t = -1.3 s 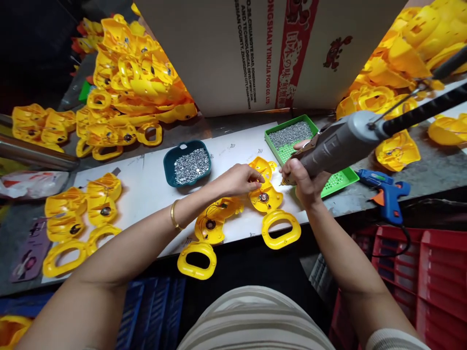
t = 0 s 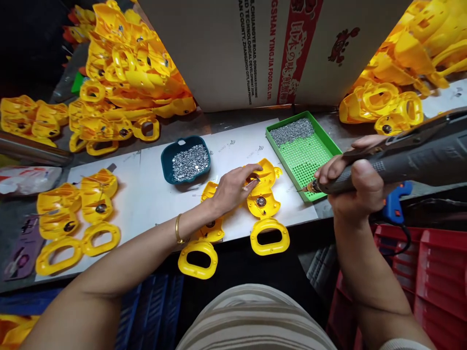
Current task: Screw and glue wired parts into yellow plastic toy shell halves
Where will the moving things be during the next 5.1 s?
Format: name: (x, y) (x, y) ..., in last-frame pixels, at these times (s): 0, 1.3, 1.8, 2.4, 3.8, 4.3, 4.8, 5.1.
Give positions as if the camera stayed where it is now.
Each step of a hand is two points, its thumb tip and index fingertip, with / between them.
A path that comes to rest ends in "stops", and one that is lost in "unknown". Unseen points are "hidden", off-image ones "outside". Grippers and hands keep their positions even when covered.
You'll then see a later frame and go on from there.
grey electric screwdriver: (401, 163) (401, 112) (375, 136) (333, 134) hidden (359, 165) (356, 190) (354, 207)
yellow toy shell half with handle: (208, 229) (208, 229) (208, 229) (208, 229) (208, 229) (217, 220) (228, 211) (228, 211)
left hand: (256, 181)/(262, 172) (261, 181)/(263, 176) (261, 181)/(263, 176) (263, 182)/(264, 180) (264, 181)/(263, 180) (219, 240)/(226, 203) (200, 169)/(203, 163) (202, 164)/(203, 165)
right hand: (359, 160)/(359, 148) (349, 120)/(346, 120) (368, 118)/(358, 115) (286, 148)/(288, 137) unknown

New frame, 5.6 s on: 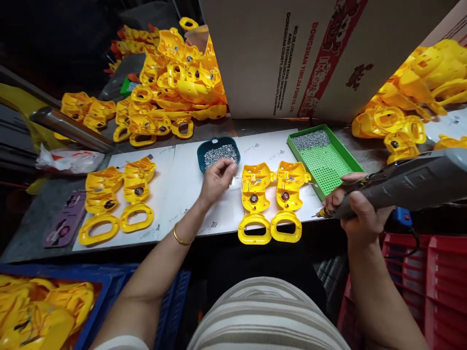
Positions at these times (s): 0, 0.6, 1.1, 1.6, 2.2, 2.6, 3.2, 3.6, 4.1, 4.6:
grey electric screwdriver: (405, 183) (376, 215) (366, 207) (355, 210) (353, 212) (382, 191) (366, 173) (364, 170) (356, 166) (365, 170)
left hand: (239, 166)/(240, 170) (276, 221)/(283, 230) (284, 232)/(283, 234) (280, 233)/(279, 239) (284, 235)/(281, 231) (288, 247)/(289, 222) (287, 242)/(290, 222) (289, 243)/(286, 226) (295, 244)/(287, 231) (258, 192)/(255, 186)
right hand: (350, 194)/(347, 180) (400, 225)/(368, 202) (359, 212)/(338, 197) (341, 217)/(322, 203) (342, 218)/(321, 200) (347, 190)/(340, 177) (321, 179)/(319, 170) (317, 178)/(315, 171) (313, 179)/(314, 176) (359, 176)/(341, 164)

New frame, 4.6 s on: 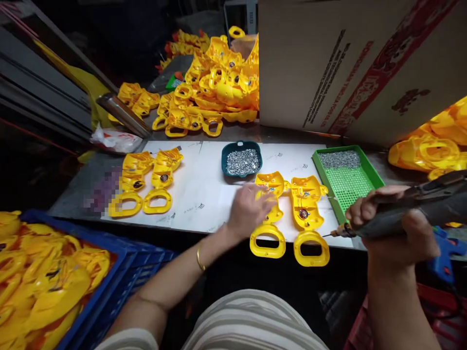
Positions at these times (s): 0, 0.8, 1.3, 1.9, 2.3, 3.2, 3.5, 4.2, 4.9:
grey electric screwdriver: (416, 209) (431, 224) (448, 248) (422, 254) (418, 240) (387, 226) (396, 229) (401, 209) (398, 217)
left hand: (277, 203)/(274, 195) (253, 159)/(251, 161) (251, 165)/(253, 165) (252, 162)/(253, 162) (284, 225)/(287, 222) (289, 237)/(291, 218) (292, 239)/(292, 213) (303, 255)/(314, 248) (306, 256)/(312, 253)
right hand: (407, 215)/(384, 195) (379, 232)/(362, 210) (388, 248)/(372, 228) (386, 251)/(368, 228) (404, 241)/(372, 216) (364, 229)/(343, 215) (396, 238)/(365, 209) (352, 208)/(346, 196) unknown

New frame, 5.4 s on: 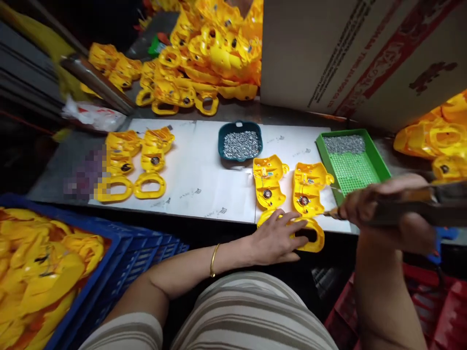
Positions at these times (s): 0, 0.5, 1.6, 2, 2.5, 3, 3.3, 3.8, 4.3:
grey electric screwdriver: (412, 209) (399, 233) (393, 212) (387, 207) (379, 209) (368, 179) (354, 168) (362, 173) (370, 178)
yellow toy shell half with handle: (309, 202) (297, 207) stops
left hand: (301, 251)/(303, 238) (250, 150)/(251, 145) (279, 216)/(281, 211) (282, 221)/(283, 207) (280, 218)/(283, 218) (284, 246)/(286, 219) (280, 244)/(284, 222) (279, 243)/(282, 227) (280, 255)/(282, 237)
right hand: (404, 214)/(382, 190) (405, 240)/(386, 215) (376, 217)/(358, 199) (367, 212)/(352, 197) (352, 214)/(338, 200) (332, 189)/(324, 174) (301, 181)/(296, 168) unknown

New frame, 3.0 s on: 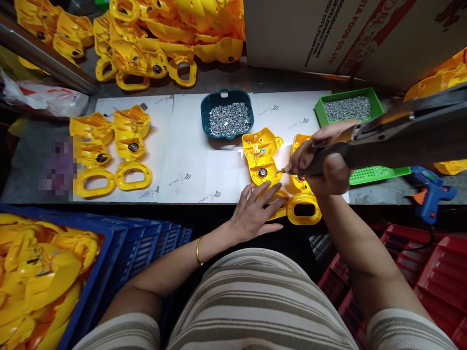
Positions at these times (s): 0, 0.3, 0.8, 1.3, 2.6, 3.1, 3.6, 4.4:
grey electric screwdriver: (387, 139) (369, 129) (376, 135) (384, 142) (406, 173) (409, 172) (383, 170) (370, 149)
yellow toy shell half with handle: (265, 173) (264, 174) (265, 173) (273, 180) (272, 177) stops
left hand: (283, 224)/(284, 198) (279, 222)/(283, 201) (278, 222)/(281, 206) (280, 233)/(281, 215) (236, 123)/(238, 121) (273, 188)/(277, 185) (272, 191)/(278, 188) (277, 202)/(254, 167)
right hand: (337, 158)/(327, 141) (298, 153)/(292, 139) unknown

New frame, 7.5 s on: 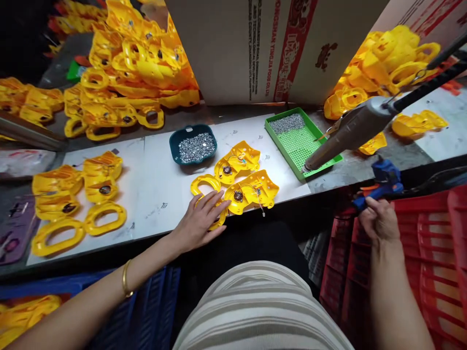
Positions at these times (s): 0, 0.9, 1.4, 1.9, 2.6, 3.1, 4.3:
blue hot glue gun: (382, 185) (312, 202) (311, 206) (311, 207) (309, 206) (309, 205) (295, 171)
yellow toy shell half with handle: (239, 197) (231, 199) (230, 202) (229, 202) (229, 202) (229, 200) (232, 198)
left hand: (224, 222)/(232, 203) (267, 212)/(257, 176) (269, 213)/(258, 178) (270, 212)/(260, 177) (270, 211)/(259, 177) (268, 212)/(259, 177) (262, 175)/(257, 142)
right hand: (368, 198)/(372, 197) (305, 215)/(297, 216) (301, 216)/(295, 221) (300, 218)/(298, 229) (297, 219)/(304, 237) (299, 218)/(306, 234) (283, 178)/(278, 183)

